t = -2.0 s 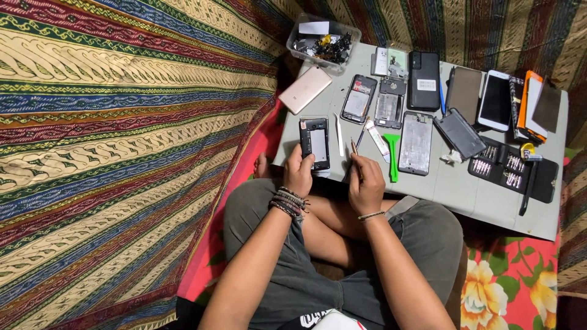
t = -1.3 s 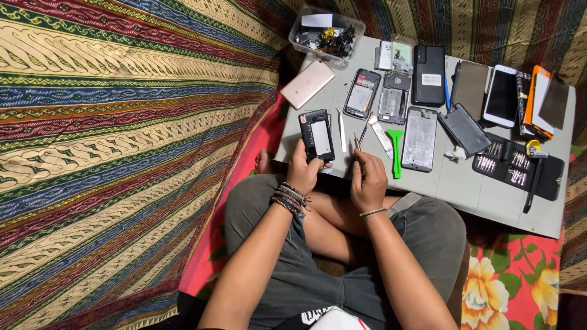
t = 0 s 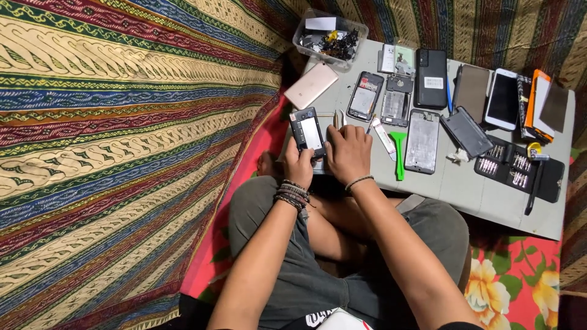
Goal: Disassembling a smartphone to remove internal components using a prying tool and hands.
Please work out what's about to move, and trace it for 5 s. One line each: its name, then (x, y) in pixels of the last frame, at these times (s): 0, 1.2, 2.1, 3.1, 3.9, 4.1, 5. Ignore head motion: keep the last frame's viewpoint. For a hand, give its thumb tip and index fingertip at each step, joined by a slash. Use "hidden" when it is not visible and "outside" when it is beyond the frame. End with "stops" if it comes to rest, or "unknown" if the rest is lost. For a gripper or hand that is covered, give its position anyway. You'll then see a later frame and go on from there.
black opened smartphone: (307, 133) (308, 134) (313, 139) (324, 142) stops
thin dark-handled brush: (366, 136) (362, 154) (387, 160) (374, 162) stops
left hand: (310, 149)/(310, 143) (309, 147)/(309, 139) (317, 151)/(311, 142) (322, 154)/(322, 144) stops
right hand: (326, 143)/(330, 128) (359, 175)/(353, 164) (384, 159)/(380, 157) (376, 165)/(363, 158) (374, 165)/(363, 156) stops

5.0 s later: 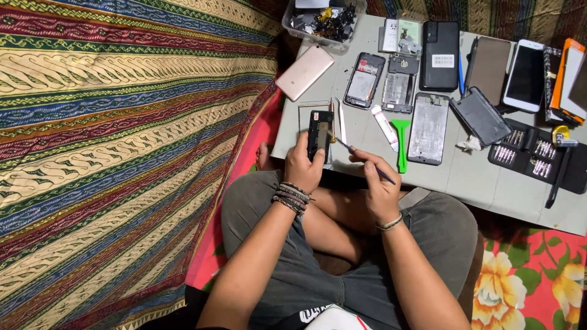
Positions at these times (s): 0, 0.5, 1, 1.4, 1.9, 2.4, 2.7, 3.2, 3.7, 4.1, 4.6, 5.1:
right hand: (366, 161)/(355, 152) (368, 162)/(354, 159) (374, 158)/(359, 159) (374, 158)/(361, 158) (372, 156)/(362, 148) (372, 157)/(364, 146) (371, 159)/(361, 149) (370, 160)/(359, 153) (377, 156)/(368, 147) (372, 157)/(364, 147) (366, 159)/(358, 150) (367, 162)/(360, 149)

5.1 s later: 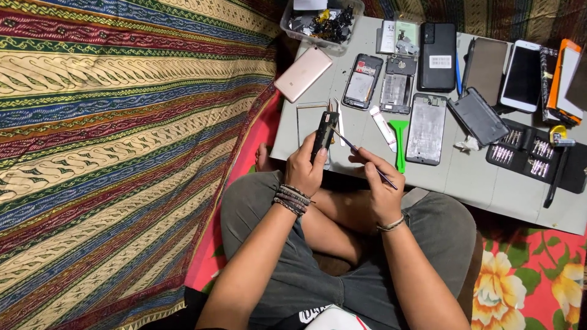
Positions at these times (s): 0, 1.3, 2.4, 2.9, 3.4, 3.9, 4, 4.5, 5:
right hand: (367, 162)/(360, 150) (374, 159)/(366, 145) (368, 167)/(354, 161) (370, 163)/(358, 158) (377, 158)/(366, 146) (379, 156)/(369, 144) (377, 156)/(368, 145) (364, 163)/(354, 158) (367, 163)/(356, 159)

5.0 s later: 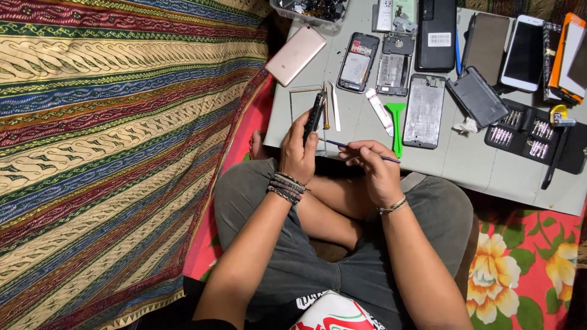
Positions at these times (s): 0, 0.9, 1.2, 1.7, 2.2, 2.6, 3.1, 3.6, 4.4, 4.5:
thin dark-handled brush: (359, 150) (367, 138) (367, 137) (365, 143) (360, 151) (369, 137) (357, 152) (367, 141) (357, 147) (356, 144)
left hand: (312, 133)/(313, 110) (316, 135)/(323, 115) (316, 134)/(322, 114) (315, 133)/(318, 112) (314, 132)/(316, 111) (317, 134)/(323, 114) (311, 132)/(314, 111) (315, 134)/(320, 114) (294, 126)/(306, 113) (294, 130)/(305, 117)
right hand: (364, 149)/(352, 145) (377, 141)/(366, 130) (376, 140)/(365, 130) (369, 143)/(358, 135) (367, 150)/(352, 146) (376, 141)/(366, 132) (363, 150)/(350, 145) (374, 143)/(362, 133) (360, 147)/(349, 141) (361, 146)/(351, 137)

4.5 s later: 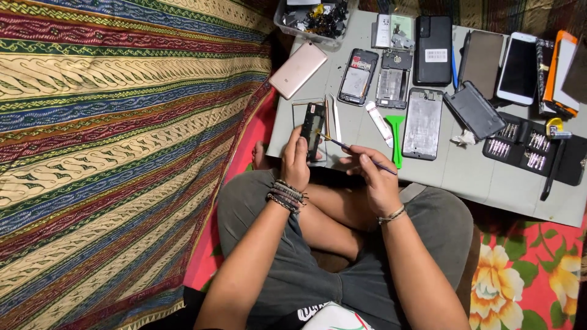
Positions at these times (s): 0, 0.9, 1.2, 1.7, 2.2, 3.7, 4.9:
black opened smartphone: (312, 129) (307, 125) (307, 121) (309, 121) (301, 120) (306, 121) (313, 124)
thin dark-handled brush: (358, 154) (371, 150) (369, 146) (366, 144) (361, 145) (357, 139) (351, 137)
left hand: (297, 140)/(308, 128) (299, 137)/(304, 120) (307, 138)/(301, 118) (309, 136)/(303, 119) (302, 132)/(296, 118) (306, 133)/(300, 121) (305, 135)/(310, 127)
right hand: (363, 156)/(353, 147) (372, 152)/(365, 146) (369, 150)/(364, 141) (366, 151)/(361, 140) (361, 155)/(356, 140) (343, 161)/(354, 139) (395, 153)/(405, 138)

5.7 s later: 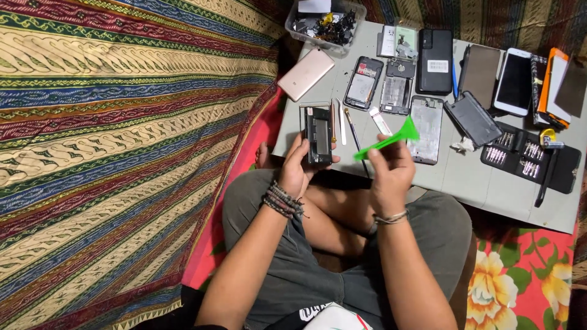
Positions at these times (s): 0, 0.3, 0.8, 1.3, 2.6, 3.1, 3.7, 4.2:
black opened smartphone: (317, 136) (320, 144) (316, 152) (314, 151) (315, 150) (314, 147) (316, 152) (305, 145)
green plastic prying tool: (388, 140) (355, 164) (332, 177) (329, 181) (336, 160) (335, 155) (339, 161) (332, 180)
left hand: (304, 139)/(314, 129) (307, 148)/(315, 134) (302, 152)/(309, 137) (298, 148)/(300, 138) (301, 146)/(306, 141) (302, 143)/(301, 137) (297, 151)/(301, 140) (290, 140)/(300, 132)
right hand: (368, 152)/(381, 138) (338, 156)/(350, 158) (318, 169)/(323, 166) (316, 168)/(316, 161) (324, 148)/(322, 138) (323, 145)/(322, 134) (326, 150)/(325, 140) (317, 171)/(314, 162)

